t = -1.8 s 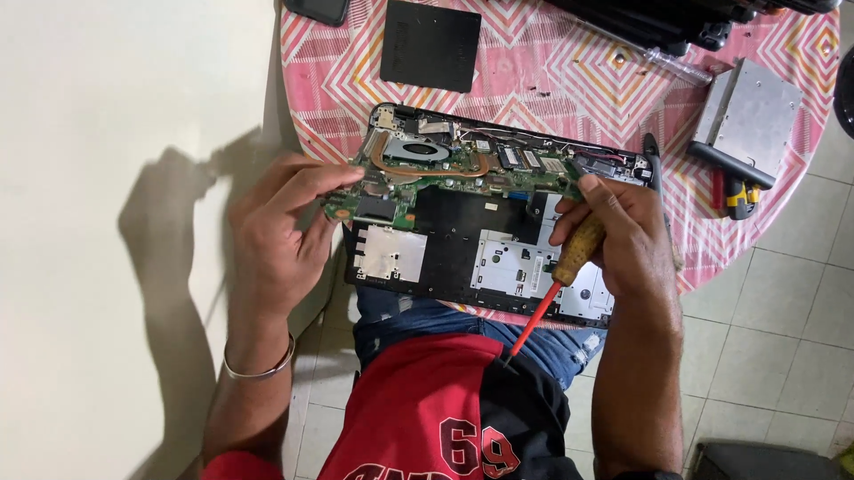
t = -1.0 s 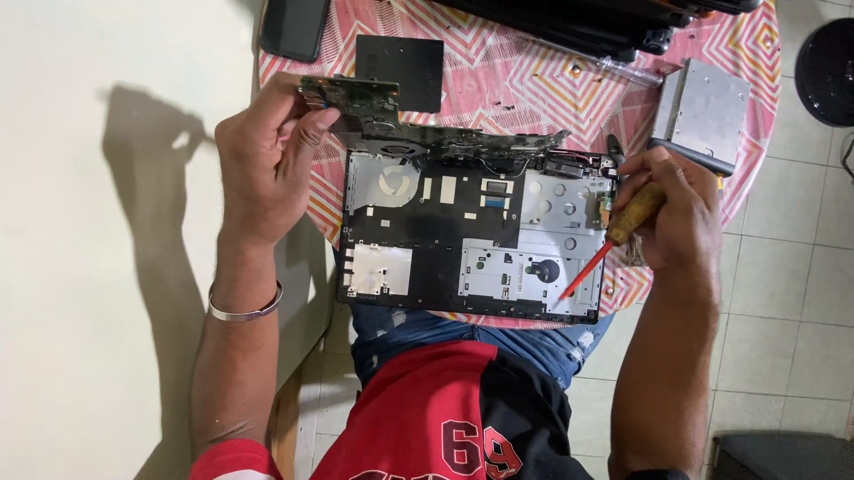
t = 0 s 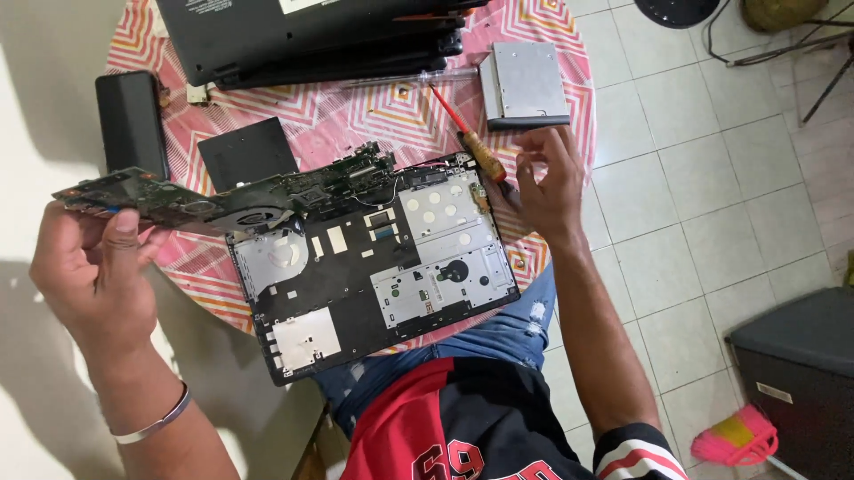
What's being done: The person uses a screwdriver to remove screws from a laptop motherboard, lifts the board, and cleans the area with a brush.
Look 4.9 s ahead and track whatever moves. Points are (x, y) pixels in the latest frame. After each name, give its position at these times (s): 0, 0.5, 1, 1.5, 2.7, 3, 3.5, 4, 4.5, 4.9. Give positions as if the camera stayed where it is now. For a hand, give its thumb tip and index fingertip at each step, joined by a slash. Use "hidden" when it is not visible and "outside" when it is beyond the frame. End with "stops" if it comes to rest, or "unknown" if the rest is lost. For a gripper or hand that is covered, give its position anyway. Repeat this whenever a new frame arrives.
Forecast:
green laptop motherboard with fan: (254, 203) (237, 204) (223, 209) (202, 217) (217, 212) (225, 206) (236, 203) (239, 198) (227, 205) (221, 211)
dark-handled cleaning brush: (504, 187) (528, 184) (334, 254) (298, 376) (325, 330) (379, 346) (421, 232) (382, 256) (326, 385) (310, 305)
left hand: (124, 204)/(119, 204) (106, 210)/(110, 202) (99, 206)/(105, 196) (88, 213)/(104, 206) (106, 212)/(120, 199) (112, 209)/(118, 206) (109, 216)/(121, 219) (108, 213)/(117, 213) (102, 218)/(116, 213) (97, 224)/(109, 219)
right hand: (527, 158)/(521, 147) (541, 215)/(530, 190) (329, 252)/(305, 239) (280, 391)/(259, 389) (312, 349)/(320, 347) (361, 352)/(352, 355) (403, 227)/(394, 225) (367, 256)/(353, 251) (314, 398)/(295, 403) (300, 310)/(279, 315)

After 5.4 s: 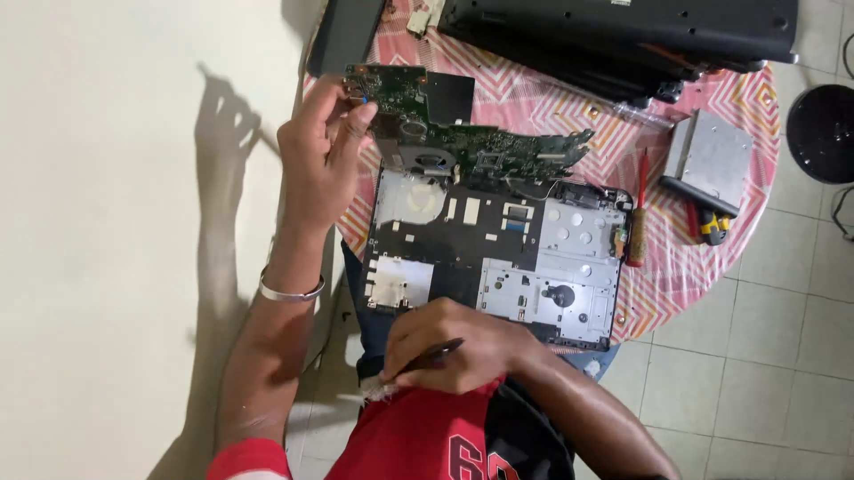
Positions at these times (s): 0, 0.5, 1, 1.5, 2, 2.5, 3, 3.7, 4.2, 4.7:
green laptop motherboard with fan: (456, 144) (459, 142) (461, 147) (465, 157) (456, 152) (452, 147) (453, 156) (449, 153) (442, 154) (454, 162)
dark-handled cleaning brush: (412, 365) (533, 265) (480, 341) (473, 365) (682, 351) (593, 309) (556, 354) (668, 345) (647, 376) (616, 283)
left hand: (370, 105)/(365, 111) (376, 110)/(378, 92) (376, 118)/(369, 116) (381, 124)/(374, 124) (374, 119)/(359, 126) (369, 114)/(354, 121) (370, 127)/(356, 121) (364, 124)/(347, 129) (357, 125)/(342, 132) (370, 135)/(356, 135)
right hand: (392, 384)/(383, 383) (520, 259)/(511, 252) (460, 329)/(457, 319) (461, 361)/(450, 349) (664, 320)/(662, 326) (579, 298)/(576, 291) (549, 348)/(547, 363) (646, 336)/(648, 328) (619, 375)/(618, 366) (604, 273)/(597, 273)

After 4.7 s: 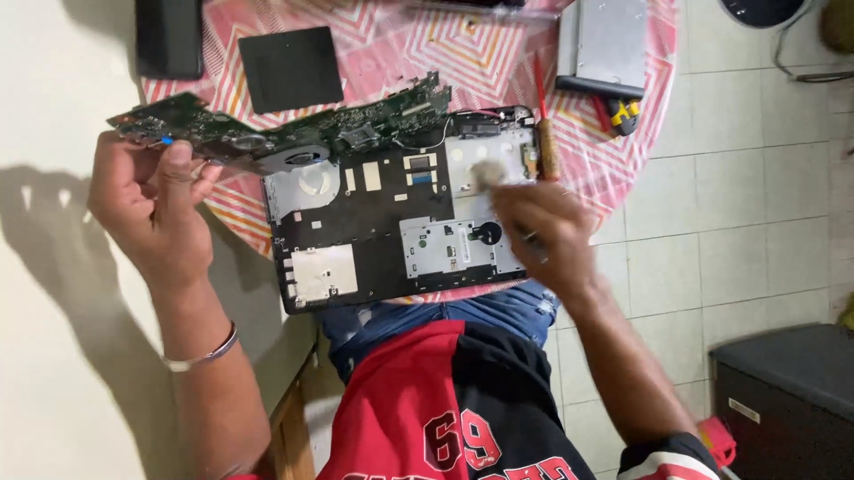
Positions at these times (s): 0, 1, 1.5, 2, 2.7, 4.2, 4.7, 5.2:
green laptop motherboard with fan: (300, 137) (274, 135) (253, 141) (279, 137) (305, 185) (330, 216) stops
dark-handled cleaning brush: (512, 213) (334, 196) (285, 261) (377, 208) (494, 202) (482, 190) (481, 168) (481, 168)
left hand: (174, 140)/(170, 141) (170, 133)/(175, 135) (163, 132)/(168, 133) (180, 132)/(183, 131) (188, 235)/(217, 222) (177, 229)/(209, 201) outside/(206, 364) (213, 259)/(285, 266)
right hand: (499, 206)/(492, 208) (331, 214)/(305, 200) (274, 290)/(256, 272) (370, 211)/(345, 204) (485, 207)/(460, 140) (489, 162)/(500, 141) (696, 341)/(559, 287) (567, 253)/(492, 249)

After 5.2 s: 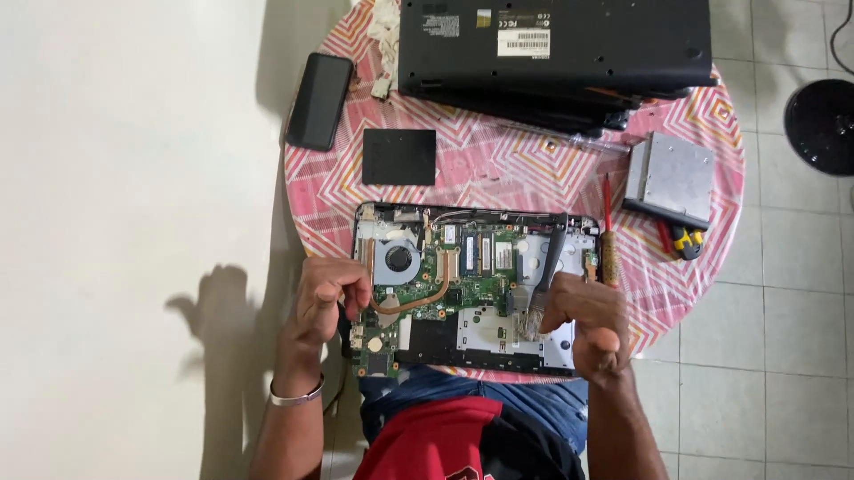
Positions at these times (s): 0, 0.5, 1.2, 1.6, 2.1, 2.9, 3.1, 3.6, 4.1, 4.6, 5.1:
green laptop motherboard with fan: (427, 283) (427, 283) (427, 283) (395, 284) (403, 276) (413, 269) (415, 266) (415, 255) (394, 255) (386, 269) (403, 258)
left hand: (323, 295)/(363, 311) (471, 288)/(458, 279) (357, 256)/(361, 233) (327, 322)/(337, 313) (340, 317)/(346, 311) (394, 218)/(405, 205) (394, 213)/(406, 202) (388, 218)/(398, 205) (354, 274)/(353, 251) (371, 355)/(358, 299) (376, 348)/(363, 300)
right hand: (621, 359)/(547, 338) (467, 275)/(433, 260) (440, 315)/(440, 263) (419, 319)/(413, 280) (423, 317)/(422, 285) (453, 314)/(451, 246) (460, 315)/(448, 245) (465, 301)/(451, 233) (454, 292)/(453, 230) stops

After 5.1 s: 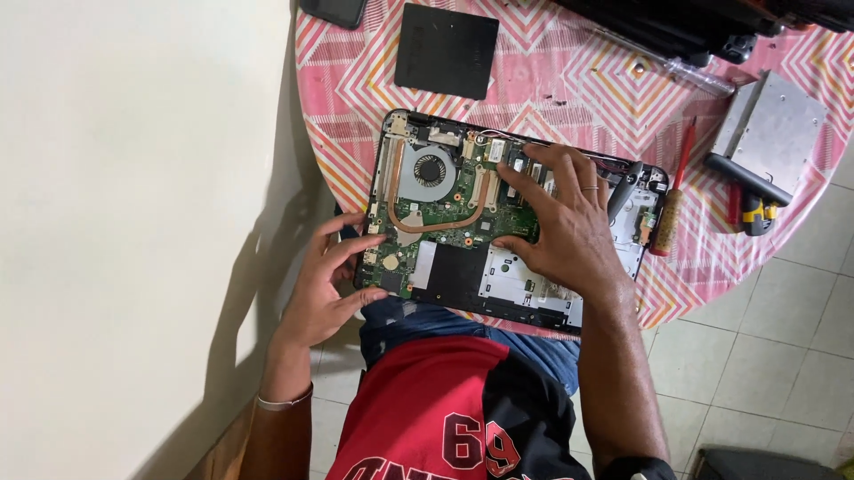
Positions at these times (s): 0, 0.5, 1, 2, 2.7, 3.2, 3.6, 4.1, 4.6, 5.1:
green laptop motherboard with fan: (450, 204) (450, 206) (440, 211) (438, 208) (452, 200) (461, 193) (454, 198) (441, 204) (427, 210) (422, 214)
left hand: (393, 293)/(382, 238) (393, 299)/(383, 246) (373, 295)/(362, 256) (369, 290)/(360, 255) (405, 204)/(397, 168) (427, 152)/(429, 125) (363, 163)/(359, 141) (375, 210)/(359, 202) (356, 274)/(340, 240) (355, 272)/(342, 237)
right hand: (490, 245)/(500, 173) (492, 245)/(500, 173) (444, 248)/(446, 201) (436, 241)/(445, 197) (462, 250)/(475, 195) (470, 236)/(491, 190) (472, 239)/(491, 193) (419, 248)/(410, 201) (413, 242)/(402, 206) (381, 281)/(359, 254)

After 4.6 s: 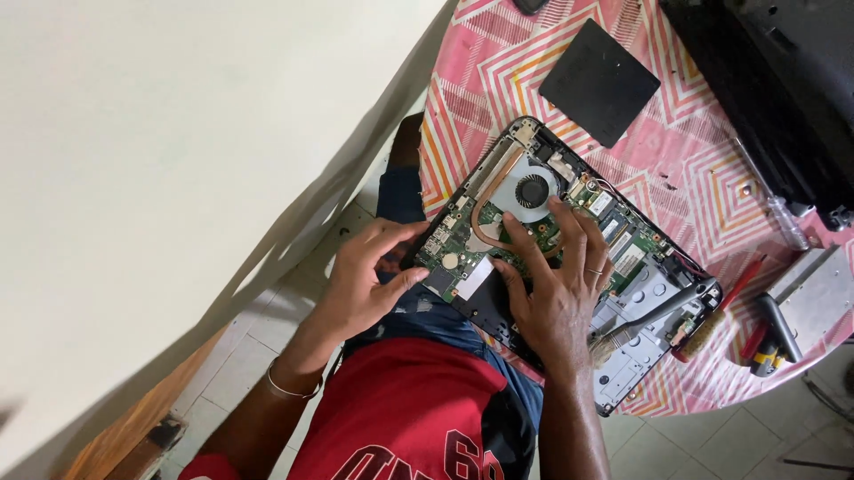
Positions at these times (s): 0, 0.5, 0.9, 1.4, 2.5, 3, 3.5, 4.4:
left hand: (426, 266)/(425, 224) (423, 262)/(424, 220) (456, 278)/(424, 207) (472, 284)/(452, 214) (462, 277)/(435, 220) (472, 272)/(441, 222) (489, 267)/(450, 195) (490, 253)/(485, 174)
right hand: (495, 259)/(505, 221) (449, 284)/(439, 247) (512, 291)/(535, 239) (579, 314)/(600, 257) (582, 304)/(581, 281) (575, 298)/(574, 281) (579, 294)/(602, 274) (604, 303)/(628, 287)

